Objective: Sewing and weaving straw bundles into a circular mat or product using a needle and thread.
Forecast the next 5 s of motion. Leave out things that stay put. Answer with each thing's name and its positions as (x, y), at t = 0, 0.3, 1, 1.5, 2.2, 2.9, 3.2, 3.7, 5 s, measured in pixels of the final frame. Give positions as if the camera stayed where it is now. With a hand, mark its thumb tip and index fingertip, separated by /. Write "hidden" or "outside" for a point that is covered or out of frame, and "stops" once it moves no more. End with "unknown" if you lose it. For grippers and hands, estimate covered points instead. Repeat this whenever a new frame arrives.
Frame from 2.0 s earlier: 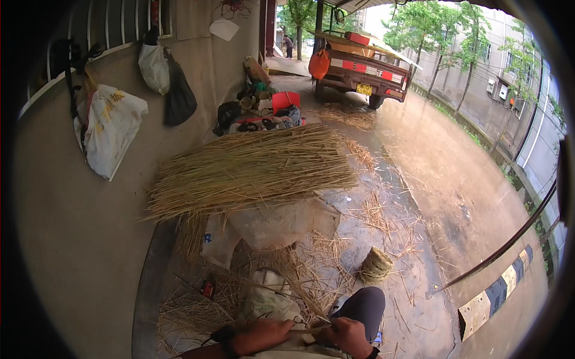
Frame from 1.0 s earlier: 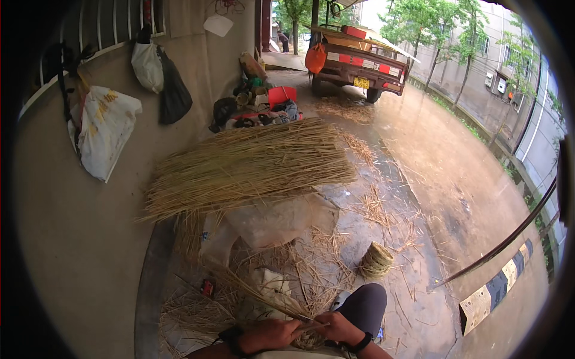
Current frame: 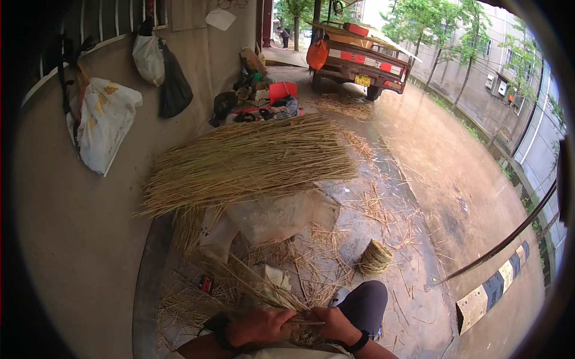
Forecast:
round woven straw mat with loose straw ends: (306, 334) (305, 334) (300, 336) (302, 336) (303, 339) (304, 343) (308, 343) hidden (200, 263)
metal needle with thread: hidden hidden hidden (305, 311) (304, 322) (301, 322) (308, 323) hidden hidden
left hand: (297, 326)/(292, 316) (292, 322)/(287, 316) (291, 327)/(279, 320) (288, 325)/(275, 318) (294, 329)/(290, 318) (296, 335)/(303, 321) (301, 334)/(301, 329) (304, 337)/(303, 334) (192, 262)/(186, 264)
right hand: (306, 322)/(313, 320) (307, 318)/(313, 318) (304, 318)/(313, 322) (307, 315)/(310, 324) (302, 327)/(304, 327) (306, 332)/(306, 328) (313, 336)/(315, 331) (303, 342)/(296, 336) (474, 300)/(477, 292)

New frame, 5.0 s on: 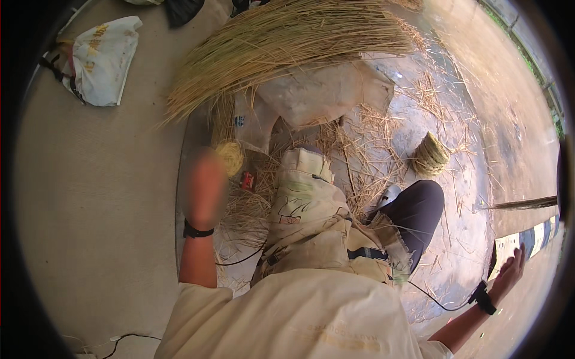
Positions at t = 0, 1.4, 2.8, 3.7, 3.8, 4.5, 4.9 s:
round woven straw mat with loose straw ends: (229, 158) (336, 198) hidden (189, 172) (237, 180) (343, 249) (344, 248)
left hand: (218, 159)/(214, 163) (324, 201)/(323, 191) (331, 241)/(330, 235) (190, 171)/(189, 167) (225, 182)/(225, 173) (337, 242)/(351, 229) (337, 242)/(349, 229)
right hand: (518, 251)/(523, 243) (346, 235)/(344, 230) (358, 211)/(350, 204) (509, 287)/(504, 290) (500, 262)/(499, 259) (389, 239)/(377, 244) (357, 219)/(352, 230)

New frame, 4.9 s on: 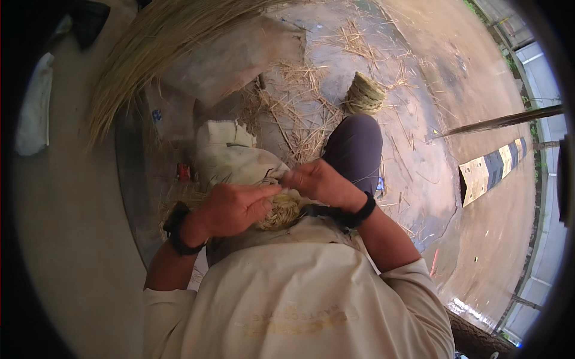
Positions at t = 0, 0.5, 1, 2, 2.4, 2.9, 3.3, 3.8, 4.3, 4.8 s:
round woven straw mat with loose straw ends: (279, 211) (283, 213) (281, 199) (161, 154) (221, 153) (256, 167) (260, 166) (274, 179) (291, 202) (234, 184)
metal needle with thread: hidden hidden (259, 249) hidden hidden (267, 185) (268, 183) (273, 163) (279, 142) hidden
left hand: (269, 206)/(278, 189) (269, 208)/(267, 202) (268, 203)/(267, 195) (152, 157)/(152, 156) (208, 157)/(205, 153) (243, 171)/(241, 163) (252, 179)/(244, 168) (262, 195)/(258, 181) (276, 215)/(274, 204) (219, 192)/(216, 186)
right hand: (285, 176)/(287, 189) (296, 197)/(300, 204) (270, 247)/(254, 242) (483, 177)/(483, 168) (361, 197)/(348, 185) (283, 202)/(280, 196) (275, 197)/(276, 193) (278, 202)/(279, 200) (278, 159)/(276, 164) (402, 174)/(383, 162)

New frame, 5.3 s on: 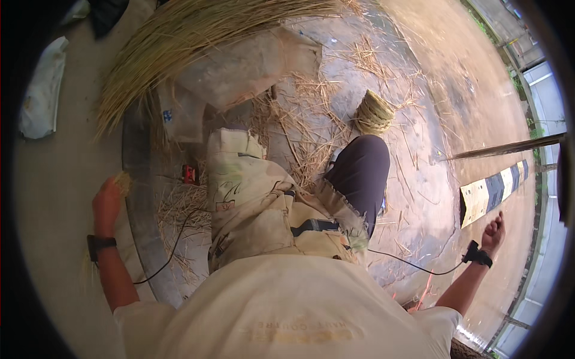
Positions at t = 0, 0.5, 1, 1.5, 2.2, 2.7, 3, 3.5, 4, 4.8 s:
round woven straw mat with loose straw ends: (121, 184) (237, 200) (276, 226) (280, 223) (288, 227) (287, 228) (292, 225) (289, 214) (184, 162) (252, 177)
metal needle with thread: hidden hidden hidden hidden hidden (275, 203) (271, 228) (262, 273) (264, 241) (267, 192)
left hand: (115, 186)/(113, 182) (222, 201)/(225, 177) (267, 219)/(281, 204) (263, 214)/(275, 198) (270, 217)/(273, 210) (276, 216)/(279, 208) (278, 218)/(278, 212) (275, 215)/(273, 211) (175, 161)/(175, 162) (236, 177)/(234, 174)
right hand: (501, 217)/(500, 209) (401, 174)/(391, 155) (321, 209)/(313, 216) (289, 202)/(288, 202) (309, 165)/(297, 176) (285, 210)/(291, 209) (297, 154)/(284, 161) (275, 265)/(263, 262) (467, 188)/(468, 174) (288, 209)/(283, 205)

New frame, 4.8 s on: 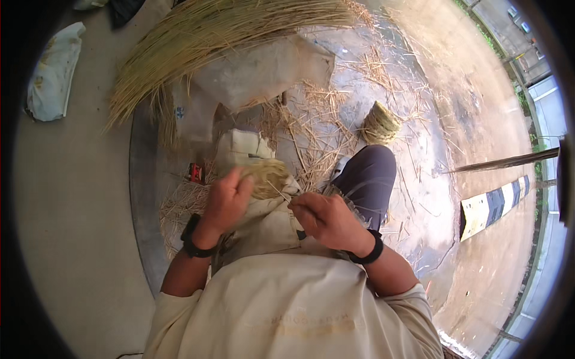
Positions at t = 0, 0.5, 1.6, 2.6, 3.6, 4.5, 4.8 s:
round woven straw mat with loose straw ends: (265, 178) (281, 182) (300, 216) (124, 172) (294, 226) (301, 229) (300, 231)
left hand: (249, 177)/(247, 173) (266, 184)/(263, 177) (289, 227)/(282, 221) (119, 175)/(116, 176) (284, 220)/(296, 203) (284, 220)/(288, 212) (292, 223)/(294, 215)
right hand: (299, 211)/(294, 207) (296, 214)/(294, 212) (291, 187)/(289, 185) (498, 223)/(496, 229) (340, 176)/(319, 184) (305, 223)/(315, 225) (302, 225)/(318, 227)

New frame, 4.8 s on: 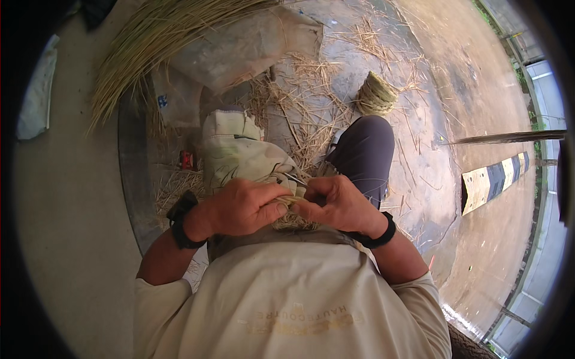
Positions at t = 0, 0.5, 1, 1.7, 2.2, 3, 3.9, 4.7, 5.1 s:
round woven straw mat with loose straw ends: (294, 215) (297, 212) (291, 198) (156, 152) (143, 149) (249, 168) (262, 168) (283, 201) (265, 195)
metal needle with thread: hidden hidden (266, 266) hidden hidden (258, 182) hidden hidden hidden
left hand: (284, 207)/(286, 198) (288, 205)/(290, 195) (275, 201)/(274, 195) (145, 152)/(147, 152) (134, 154)/(136, 160) (230, 171)/(230, 160) (249, 184)/(241, 175) (273, 212)/(271, 205) (248, 202)/(252, 186)
right hand: (295, 208)/(313, 209) (330, 129)/(310, 140) (280, 254)/(262, 248) (488, 180)/(487, 171) (485, 172)/(481, 163) (274, 196)/(272, 193) (262, 190)/(264, 189) (273, 170)/(275, 168) (257, 160)/(244, 150)

